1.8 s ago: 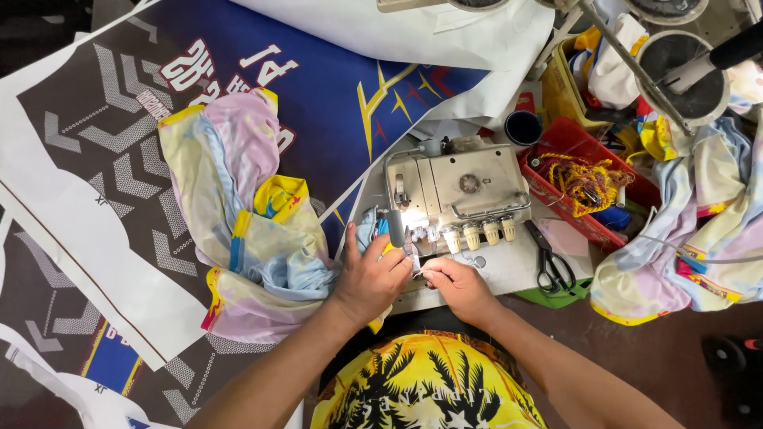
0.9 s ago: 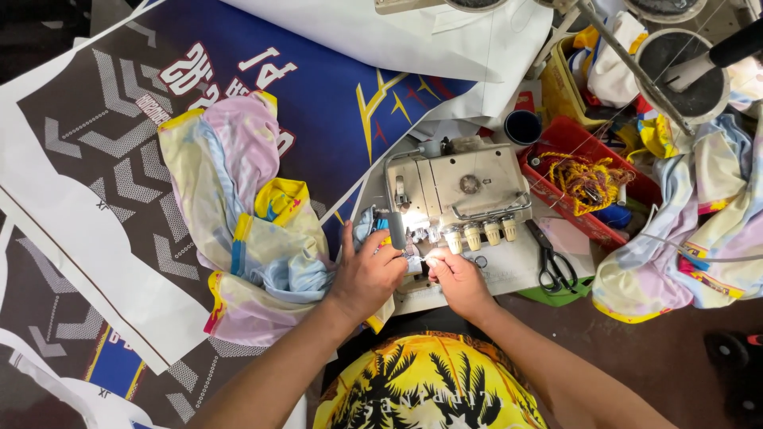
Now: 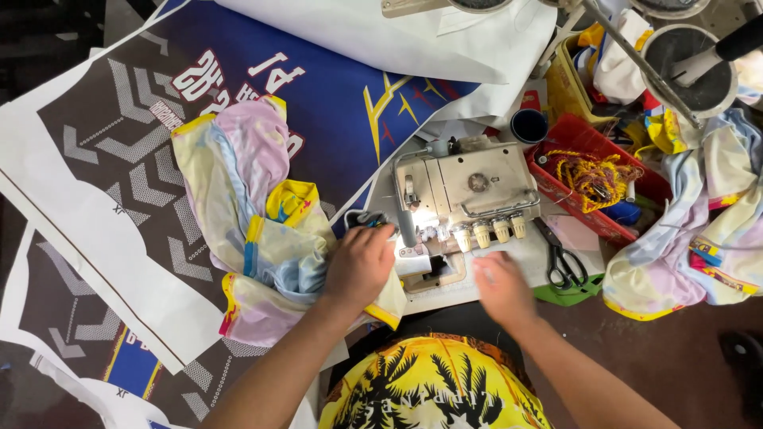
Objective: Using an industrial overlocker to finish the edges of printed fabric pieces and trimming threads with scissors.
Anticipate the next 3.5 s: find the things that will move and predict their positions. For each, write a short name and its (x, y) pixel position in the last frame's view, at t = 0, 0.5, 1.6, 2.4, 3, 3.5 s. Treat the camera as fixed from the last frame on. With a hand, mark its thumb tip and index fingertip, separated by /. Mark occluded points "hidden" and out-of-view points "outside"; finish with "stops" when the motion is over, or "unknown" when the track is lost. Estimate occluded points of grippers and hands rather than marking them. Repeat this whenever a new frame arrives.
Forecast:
pastel tie-dye garment with yellow trim: (267, 231) (265, 232) (269, 233) (267, 235) (279, 251) (322, 276)
black-handled scissors: (559, 254) (555, 255) (457, 313) (459, 310) (564, 260) (570, 255)
left hand: (391, 246)/(392, 229) (366, 232)/(363, 232) (359, 270)/(360, 272) (355, 276)/(355, 276) (406, 313)/(411, 304) (424, 312)/(429, 304)
right hand: (477, 272)/(475, 265) (560, 278)/(567, 256) (473, 332)/(457, 321) (471, 334)/(460, 314) (565, 295)/(569, 276) (524, 293)/(516, 271)

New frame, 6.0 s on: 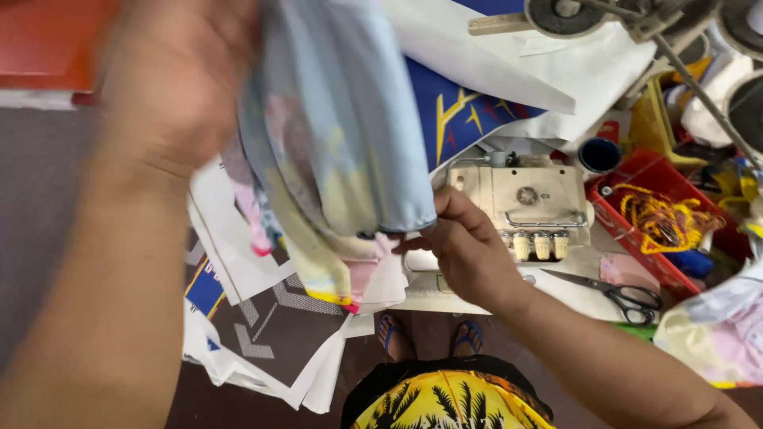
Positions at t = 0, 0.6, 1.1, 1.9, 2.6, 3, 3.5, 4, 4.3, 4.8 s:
pastel tie-dye garment with yellow trim: (334, 149) (351, 222) (347, 258) (337, 259) (343, 258) (342, 253) stops
right hand: (418, 233)/(414, 231) (435, 296)/(436, 302) (386, 353)/(393, 355) (450, 289)/(447, 290) (453, 281)/(447, 288) (457, 275)/(451, 281) (460, 275)/(456, 280) (457, 277)/(460, 285) (459, 271)/(461, 282) (455, 271)/(459, 282)

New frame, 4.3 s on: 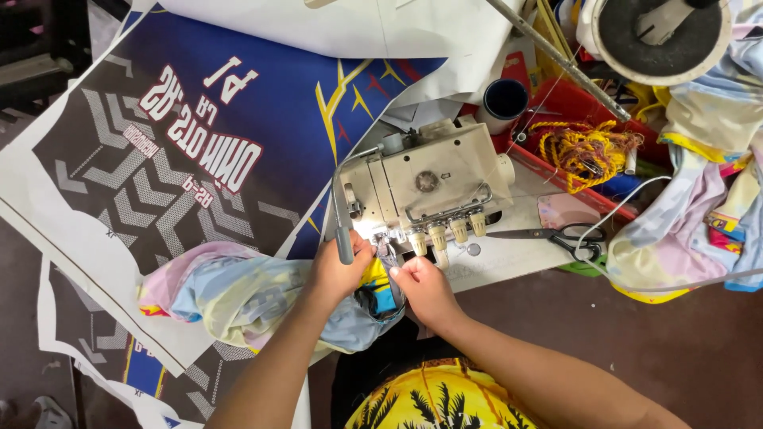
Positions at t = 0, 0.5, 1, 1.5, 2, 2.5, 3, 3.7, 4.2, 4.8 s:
pastel tie-dye garment with yellow trim: (262, 298) (259, 296) (256, 298) (261, 300) (250, 302) (249, 305) (250, 304) (265, 304) (254, 301) (257, 297)
left hand: (367, 248)/(363, 255) (369, 243)/(362, 248) (367, 242)/(364, 244) (396, 305)/(386, 297) (367, 295)/(355, 289) (378, 274)/(366, 268) (380, 289)/(381, 279) (405, 334)/(402, 333) (378, 282)/(366, 293) (390, 286)/(391, 268)
right hand: (395, 269)/(402, 277) (394, 268)/(402, 277) (395, 269)/(402, 280) (398, 279)/(398, 285) (384, 299)/(382, 265) (368, 296)/(360, 271) (367, 305)/(365, 281) (395, 292)/(405, 306) (401, 299)/(400, 300) (408, 300)/(411, 304)

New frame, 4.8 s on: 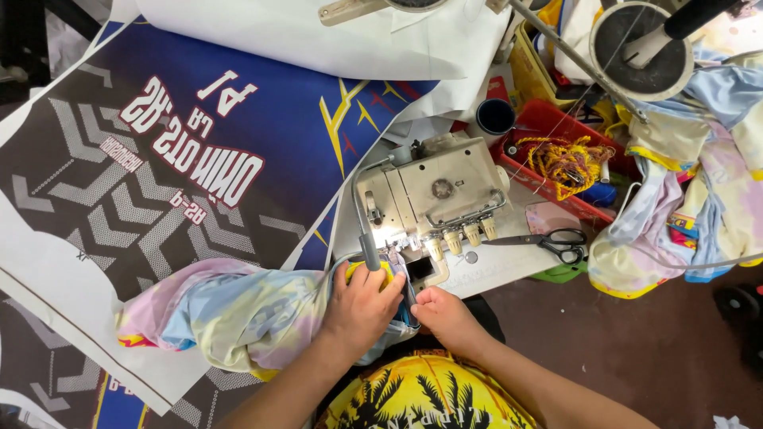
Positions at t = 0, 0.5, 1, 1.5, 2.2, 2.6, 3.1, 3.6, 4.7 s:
left hand: (398, 293)/(399, 276) (397, 295)/(398, 276) (394, 294)/(394, 277) (397, 292)/(397, 276) (386, 332)/(382, 336) (389, 338)/(379, 333) (368, 301)/(359, 285) (363, 298)/(364, 287) (399, 319)/(395, 327)
right hand: (415, 307)/(418, 312) (412, 306)/(415, 311) (411, 305)/(413, 309) (410, 299)/(411, 297) (405, 290)/(403, 296) (410, 299)/(405, 296) (385, 315)/(383, 283) (388, 313)/(381, 281) (422, 297)/(408, 291)

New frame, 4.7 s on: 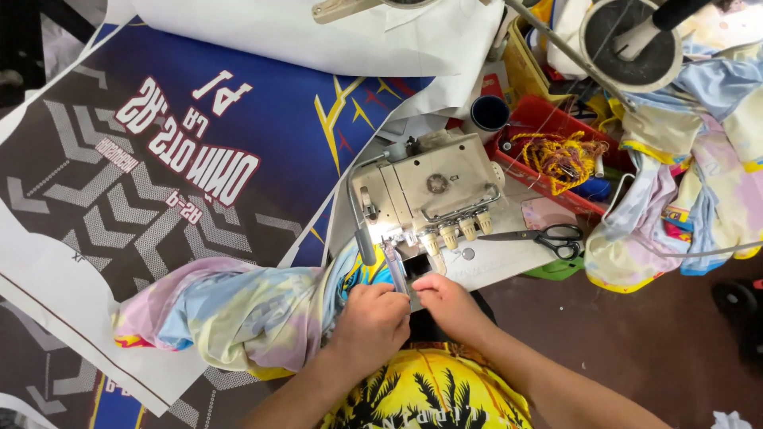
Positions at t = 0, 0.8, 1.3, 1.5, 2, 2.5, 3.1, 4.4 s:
pastel tie-dye garment with yellow trim: (260, 316) (250, 310) (248, 310) (248, 310) (248, 308) (241, 304) (246, 307) (249, 314)
left hand: (399, 314)/(395, 322) (393, 277)/(379, 280) (400, 272)/(379, 271) (394, 268)/(373, 255) (396, 305)/(374, 296) (341, 274)/(325, 277) (370, 281)/(371, 279) (393, 316)/(393, 322)
right hand: (422, 293)/(408, 287) (403, 297)/(409, 301) (403, 295)/(409, 301) (402, 285)/(405, 290) (399, 269)/(408, 286) (396, 298)/(391, 273) (372, 320)/(361, 291) (410, 299)/(398, 282)

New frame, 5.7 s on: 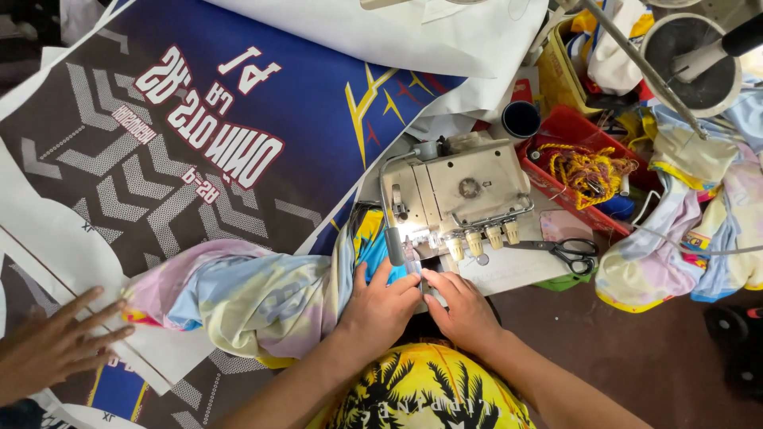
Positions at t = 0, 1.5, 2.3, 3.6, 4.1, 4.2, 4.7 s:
pastel tie-dye garment with yellow trim: (265, 303) (253, 330) (269, 326) (294, 332) (267, 327) (267, 331) (268, 334)
left hand: (411, 296)/(408, 302) (411, 306)/(397, 315) (420, 310)/(410, 323) (359, 288)/(338, 287) (414, 312)/(404, 328) (415, 318)/(410, 328) (415, 318)/(409, 327)
right hand: (428, 298)/(424, 273) (398, 328)/(394, 293) (433, 302)/(413, 277) (418, 309)/(406, 284) (402, 329)/(400, 324) (412, 331)/(411, 331) (433, 307)/(412, 281)

